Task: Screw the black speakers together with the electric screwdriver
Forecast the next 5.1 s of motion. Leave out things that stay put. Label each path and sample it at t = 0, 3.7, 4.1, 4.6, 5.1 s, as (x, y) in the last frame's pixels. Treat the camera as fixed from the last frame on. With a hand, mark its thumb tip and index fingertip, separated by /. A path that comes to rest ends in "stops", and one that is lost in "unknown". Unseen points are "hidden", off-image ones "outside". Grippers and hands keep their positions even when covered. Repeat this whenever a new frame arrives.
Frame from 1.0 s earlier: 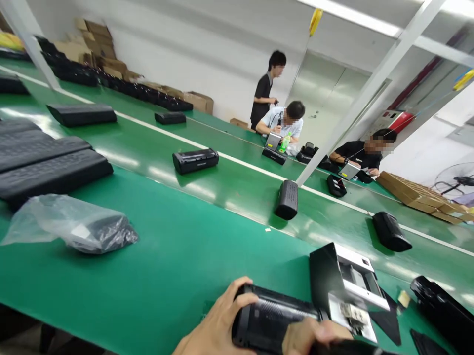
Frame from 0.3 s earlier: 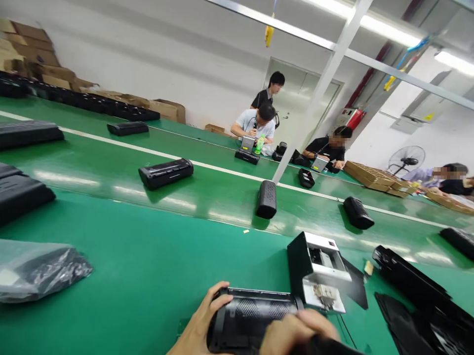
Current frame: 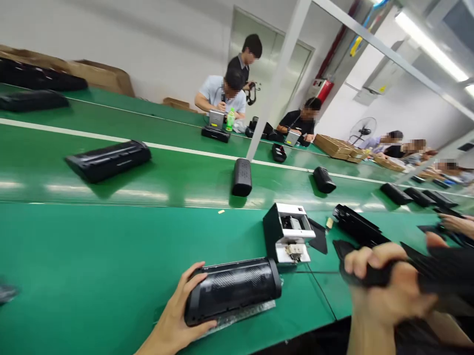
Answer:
black electric screwdriver: (418, 271) hidden hidden hidden (360, 224)
black oblong speaker: (233, 290) (208, 171) stops
black oblong speaker: (241, 177) (258, 181) (259, 178) (221, 271) (227, 296)
left hand: (211, 314)/(206, 277) (259, 177)/(254, 175) (262, 178)/(257, 174) (190, 289)/(226, 284) (224, 317)/(239, 283)

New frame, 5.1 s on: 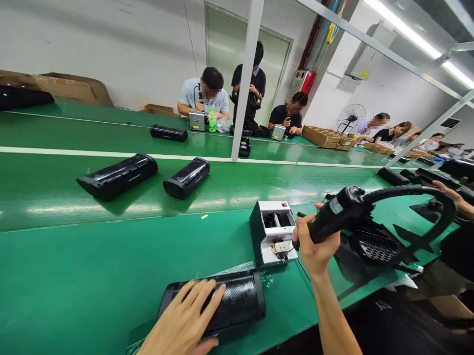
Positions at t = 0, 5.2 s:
left hand: (208, 330)/(222, 291) (213, 301)/(234, 284)

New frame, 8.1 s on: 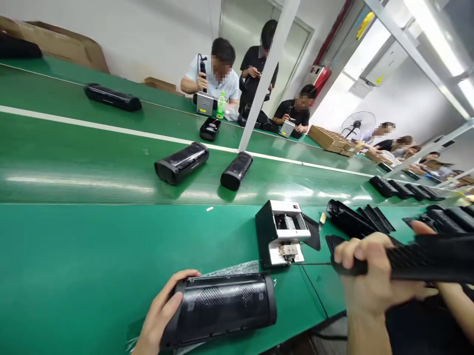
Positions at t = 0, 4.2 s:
black oblong speaker: (218, 308) (218, 293)
left hand: (179, 287)/(195, 278) (236, 311)/(248, 271)

